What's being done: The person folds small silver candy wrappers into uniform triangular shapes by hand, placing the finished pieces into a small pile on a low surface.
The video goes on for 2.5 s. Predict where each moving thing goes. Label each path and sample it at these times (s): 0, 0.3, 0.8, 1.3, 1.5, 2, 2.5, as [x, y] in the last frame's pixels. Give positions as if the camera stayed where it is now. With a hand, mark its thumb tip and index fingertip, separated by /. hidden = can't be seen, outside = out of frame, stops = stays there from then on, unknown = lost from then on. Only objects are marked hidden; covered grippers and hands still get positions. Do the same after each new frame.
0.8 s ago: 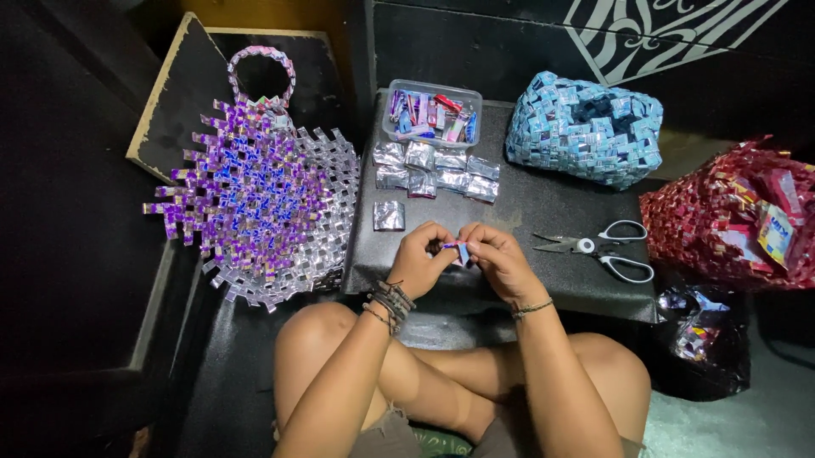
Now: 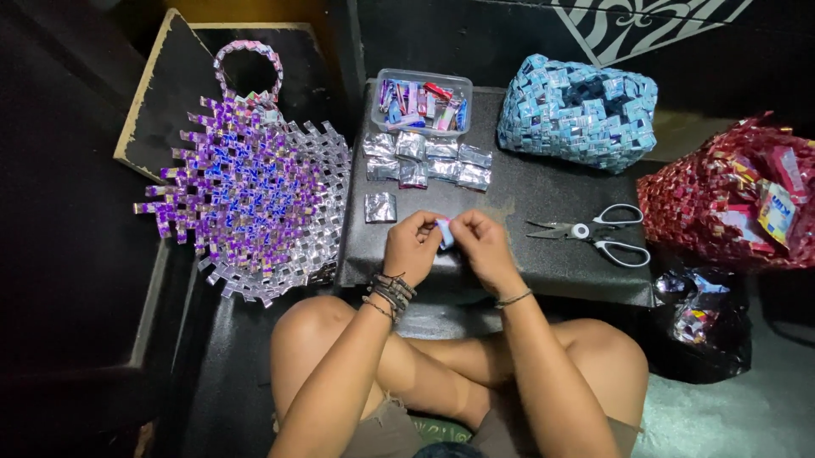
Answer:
left hand: [438, 229]/[443, 222] [428, 226]/[430, 225] [447, 229]/[446, 225] [449, 232]/[447, 225] [449, 233]/[444, 234] [457, 237]/[452, 233] [440, 225]/[438, 224]
right hand: [450, 222]/[454, 231] [435, 245]/[448, 243] [458, 224]/[464, 226] [451, 228]/[457, 229] [456, 226]/[462, 228] [460, 217]/[464, 223] [454, 227]/[462, 215]

